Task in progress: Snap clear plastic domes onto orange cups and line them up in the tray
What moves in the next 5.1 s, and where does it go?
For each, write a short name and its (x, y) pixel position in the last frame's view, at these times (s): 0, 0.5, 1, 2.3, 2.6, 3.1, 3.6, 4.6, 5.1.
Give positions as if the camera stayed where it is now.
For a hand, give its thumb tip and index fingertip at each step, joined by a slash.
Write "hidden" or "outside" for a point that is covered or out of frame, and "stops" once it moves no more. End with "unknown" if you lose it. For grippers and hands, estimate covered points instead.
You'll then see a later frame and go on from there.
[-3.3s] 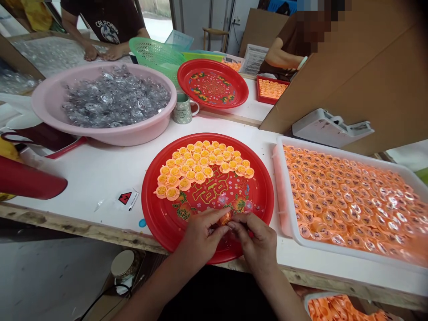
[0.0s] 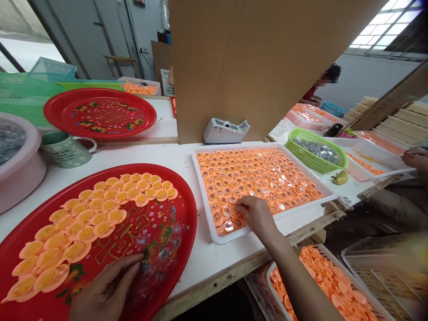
orange plastic cup: (77, 251) (72, 261) (95, 267) (112, 286) (112, 285) (115, 281) (120, 273) (133, 263) (136, 283)
clear plastic dome: hidden hidden hidden hidden hidden (129, 262) (121, 273) (119, 273) (120, 290)
left hand: (135, 264)/(138, 256) (57, 273)/(62, 265) (83, 273)/(81, 275) (92, 280)/(106, 279) (92, 278)/(108, 271) (93, 276)/(102, 272) (94, 273)/(108, 264) (106, 272)/(121, 258) (117, 270)/(124, 275)

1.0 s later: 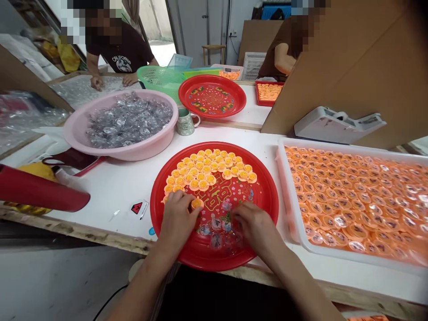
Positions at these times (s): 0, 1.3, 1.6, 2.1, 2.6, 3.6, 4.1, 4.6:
orange plastic cup: (197, 204) (213, 223) (212, 222) (213, 221) (217, 218) (226, 215) (228, 231) (227, 222)
clear plastic dome: hidden hidden hidden (234, 214) (229, 218) (226, 217) (227, 229) (226, 224)
left hand: (198, 205)/(197, 206) (213, 213)/(217, 217) (212, 211)/(216, 212) (212, 210)/(213, 210) (214, 209)/(216, 207) (222, 212)/(226, 207) (227, 214)/(227, 221) (227, 231)/(233, 212)
right hand: (239, 215)/(230, 217) (237, 216)/(219, 209) (232, 222)/(217, 214) (233, 219)/(235, 206) (234, 220)/(232, 212) (229, 217)/(232, 217) (233, 228)/(232, 232) (237, 227)/(232, 224)

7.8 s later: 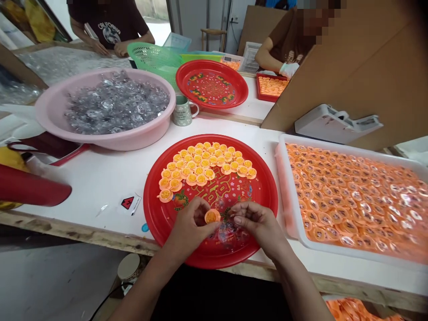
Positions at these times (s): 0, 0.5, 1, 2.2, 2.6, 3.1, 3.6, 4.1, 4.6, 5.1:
orange plastic cup: (213, 217) (219, 222) (222, 213) (233, 222) (228, 220) (350, 226) hidden hidden hidden hidden
orange plastic cup: (166, 195) (166, 195) (166, 195) (166, 195) (166, 195) (165, 195) (165, 195) (199, 211) (211, 210) (213, 210)
clear plastic dome: (229, 217) (236, 215) (234, 217) (233, 225) (229, 223) (339, 226) hidden hidden hidden hidden
left hand: (218, 220)/(214, 211) (224, 210)/(224, 212) (223, 207)/(225, 201) (233, 229)/(236, 215) (228, 224)/(231, 213) unknown
right hand: (233, 217)/(233, 213) (240, 216)/(236, 207) (236, 214)/(238, 212) (241, 225)/(239, 228) (238, 228)/(235, 218) (350, 225)/(350, 227) (288, 227)/(284, 221) (227, 206)/(220, 207) (239, 206)/(234, 200) (238, 201)/(233, 196)

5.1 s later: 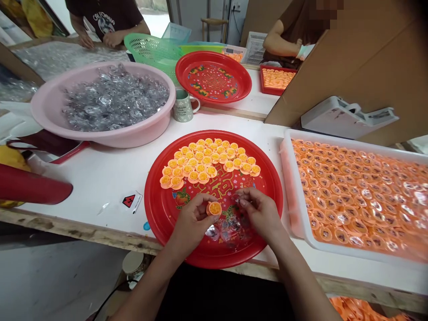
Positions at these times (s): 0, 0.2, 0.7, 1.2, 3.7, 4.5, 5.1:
orange plastic cup: (215, 209) (217, 208) (228, 219) (227, 214) hidden hidden hidden
orange plastic cup: (177, 183) (177, 183) (177, 183) (177, 183) (189, 196) (205, 211) (211, 213)
clear plastic dome: (239, 201) (235, 209) (229, 218) (228, 217) hidden hidden hidden
left hand: (218, 215)/(216, 203) (220, 215)/(221, 204) (226, 222)/(235, 213) (228, 219)/(233, 207) (195, 200)/(192, 196) (209, 214)/(209, 205) unknown
right hand: (240, 200)/(235, 194) (236, 207)/(237, 202) (237, 217)/(229, 220) (241, 218)/(234, 220) (252, 215)/(244, 216) (234, 214)/(220, 208) (238, 221)/(234, 218)

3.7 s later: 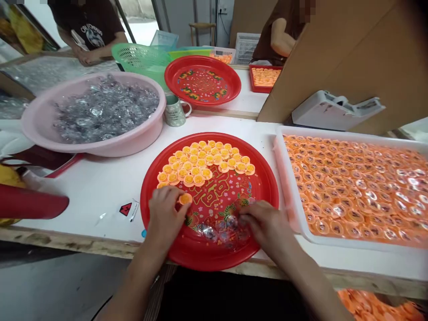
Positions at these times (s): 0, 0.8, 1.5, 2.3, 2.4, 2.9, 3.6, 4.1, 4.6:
orange plastic cup: (185, 200) (198, 215) (204, 216) (212, 217) (213, 214) (217, 217) (311, 201) hidden hidden
clear plastic dome: hidden hidden hidden (217, 218) (218, 216) (221, 219) (299, 202) hidden hidden
left hand: (191, 204)/(189, 200) (205, 217)/(205, 208) unknown
right hand: (248, 215)/(240, 216) (230, 215)/(216, 210) (235, 222)/(231, 219) (223, 216)/(221, 215) (224, 216)/(222, 215) (232, 220)/(229, 220) (312, 208)/(309, 198) unknown

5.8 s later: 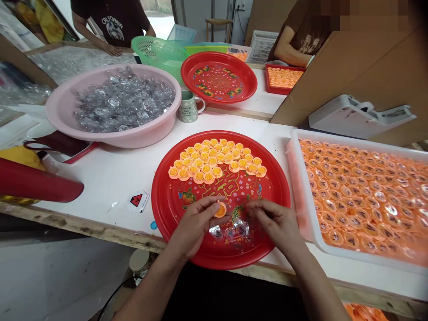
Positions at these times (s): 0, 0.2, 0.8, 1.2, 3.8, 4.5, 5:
orange plastic cup: (219, 210) (220, 209) (225, 212) (231, 217) (247, 205) (348, 228) (423, 245)
orange plastic cup: (174, 172) (174, 172) (174, 172) (174, 172) (174, 172) (185, 176) hidden
clear plastic dome: (248, 211) (244, 212) (239, 215) (233, 217) (251, 208) (352, 229) (416, 243)
left hand: (223, 202)/(225, 198) (227, 206)/(227, 198) (229, 206)/(230, 200) (235, 210)/(239, 205) (253, 214)/(245, 202) (199, 183)/(200, 177) unknown
right hand: (253, 207)/(247, 205) (248, 210)/(245, 203) (243, 217)/(240, 213) (242, 218)/(239, 221) (256, 213)/(253, 203) unknown

